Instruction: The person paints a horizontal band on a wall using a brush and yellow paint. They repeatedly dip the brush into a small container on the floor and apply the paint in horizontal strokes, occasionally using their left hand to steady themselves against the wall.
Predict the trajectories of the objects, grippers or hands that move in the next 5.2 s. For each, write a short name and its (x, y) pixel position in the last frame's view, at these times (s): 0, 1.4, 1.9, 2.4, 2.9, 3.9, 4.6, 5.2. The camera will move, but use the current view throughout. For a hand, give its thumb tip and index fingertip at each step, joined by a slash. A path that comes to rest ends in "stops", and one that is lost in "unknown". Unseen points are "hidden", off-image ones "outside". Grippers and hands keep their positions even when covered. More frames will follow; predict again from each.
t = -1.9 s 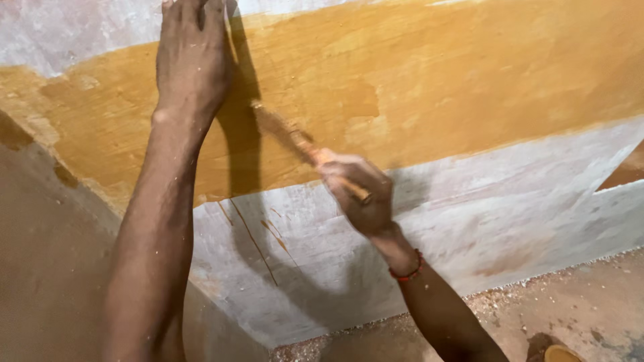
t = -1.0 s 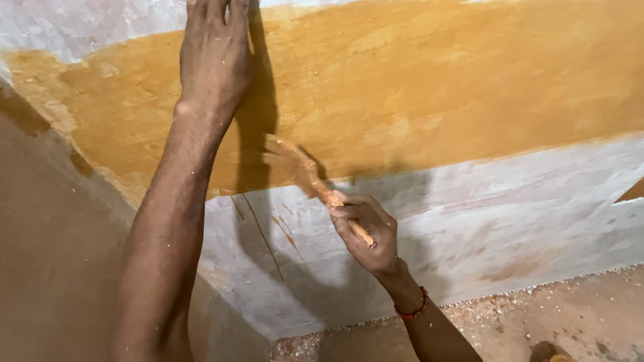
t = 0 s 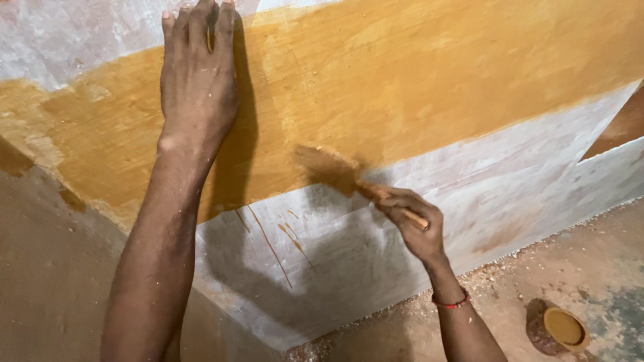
wide paintbrush with orange handle: (360, 186) (573, 79) (468, 80) outside (528, 61) (561, 47) (616, 38) outside
left hand: (204, 72)/(221, 2) (223, 56)/outside (317, 19)/outside (308, 44)/outside (359, 24)/outside (396, 8)/outside outside (482, 6)/outside
right hand: (390, 208)/(386, 204) (578, 96)/(578, 88) (502, 105)/(499, 98) outside (560, 84)/(557, 79) (595, 76)/(593, 72) outside outside

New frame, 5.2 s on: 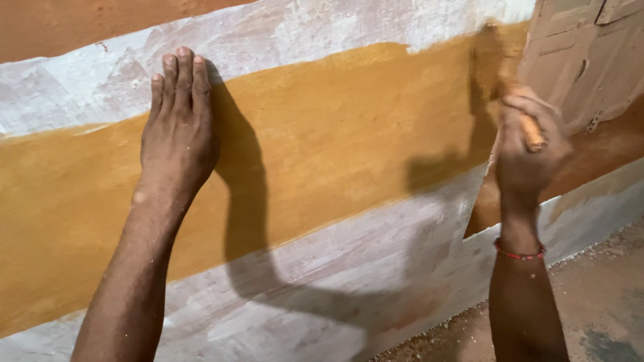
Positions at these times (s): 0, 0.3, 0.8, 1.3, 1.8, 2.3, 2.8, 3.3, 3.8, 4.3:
wide paintbrush with orange handle: (513, 88) (383, 129) (455, 98) (511, 77) (500, 80) (537, 65) (499, 91) (540, 69) (491, 95) (484, 110)
left hand: (182, 115)/(194, 57) (227, 117)/(253, 47) (237, 89)/(250, 35) (244, 86)/(262, 32) (242, 93)/(259, 39) (245, 94)/(265, 44) (245, 95)/(267, 42) (240, 95)/(265, 43) (241, 97)/(266, 48) (241, 104)/(270, 46)
right hand: (512, 106)/(508, 100) (414, 157)/(416, 152) (473, 119)/(487, 104) (520, 93)/(528, 83) (501, 88)/(507, 81) (551, 79)/(561, 68) (504, 105)/(508, 98) (558, 88)/(568, 82) (496, 105)/(498, 100) (499, 124)/(509, 122)

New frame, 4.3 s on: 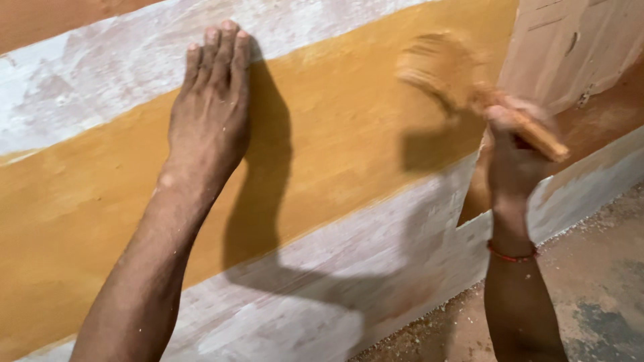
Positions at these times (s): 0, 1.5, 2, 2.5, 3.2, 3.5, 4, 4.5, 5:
wide paintbrush with orange handle: (479, 94) (199, 179) (366, 113) (73, 243) (348, 118) (132, 225) (289, 141) outside (143, 215)
left hand: (209, 98)/(238, 29) (4, 172)/(9, 97) outside outside outside outside outside outside outside
right hand: (496, 108)/(506, 105) (232, 215)/(235, 203) (373, 129)/(386, 124) (114, 277)/(123, 264) (351, 134)/(363, 124) (168, 253)/(176, 239) (297, 169)/(313, 163) outside (158, 231)/(143, 235)

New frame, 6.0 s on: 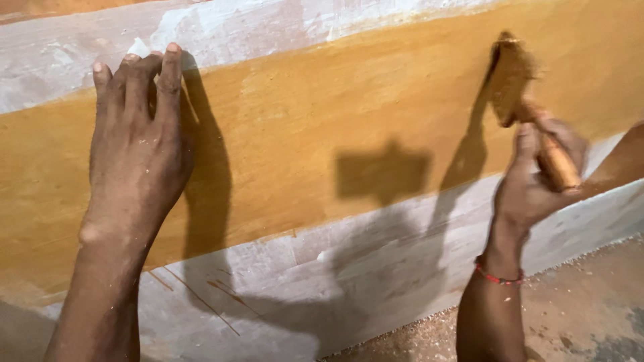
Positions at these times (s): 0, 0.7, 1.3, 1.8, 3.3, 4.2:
wide paintbrush with orange handle: (529, 109) (456, 119) (138, 198) (409, 147) outside outside
left hand: (152, 128)/(168, 47) (83, 136)/(97, 54) outside outside unknown
right hand: (527, 122)/(544, 122) (459, 141)/(475, 142) (172, 245)/(179, 236) (410, 168)/(431, 172) outside outside

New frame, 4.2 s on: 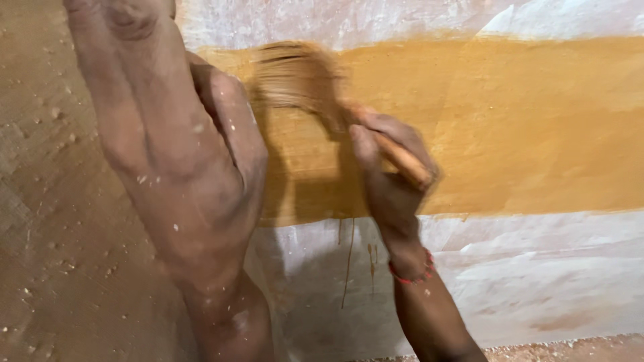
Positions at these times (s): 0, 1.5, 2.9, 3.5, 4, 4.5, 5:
wide paintbrush with orange handle: (342, 109) (550, 166) outside outside outside outside outside
left hand: (177, 102)/(146, 20) (403, 71)/(462, 7) (477, 101)/(552, 46) (524, 100)/(585, 56) (544, 85)/(603, 56) (578, 96)/(640, 50) (613, 101)/outside
right hand: (360, 133)/(368, 123) (564, 193)/(584, 196) outside outside outside outside outside

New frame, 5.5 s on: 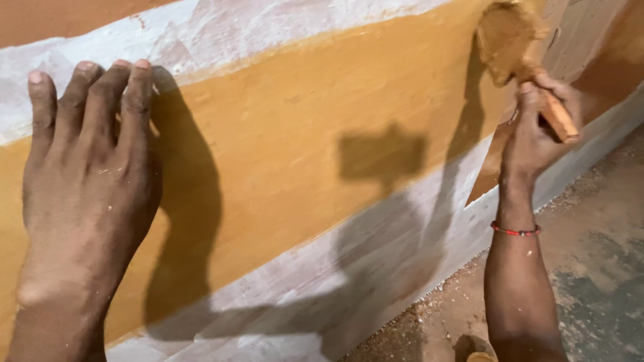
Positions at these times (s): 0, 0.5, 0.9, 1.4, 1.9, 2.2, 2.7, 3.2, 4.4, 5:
wide paintbrush with orange handle: (529, 70) (344, 195) (521, 94) (426, 136) (584, 15) (468, 80) (592, 23) (594, 26) (555, 36) (544, 70)
left hand: (132, 128)/(132, 63) (238, 83)/(263, 5) (235, 95)/(242, 35) (316, 59)/outside (294, 69)/(309, 6) (309, 52)/outside (308, 52)/outside (313, 50)/outside (313, 41)/outside (338, 52)/outside
right hand: (528, 86)/(540, 80) (374, 215)/(375, 208) (518, 112)/(522, 106) (454, 157)/(457, 151) (577, 43)/(577, 37) (490, 102)/(487, 96) (588, 45)/(585, 37) (586, 53)/(587, 48) (558, 54)/(557, 52) (544, 94)/(547, 89)

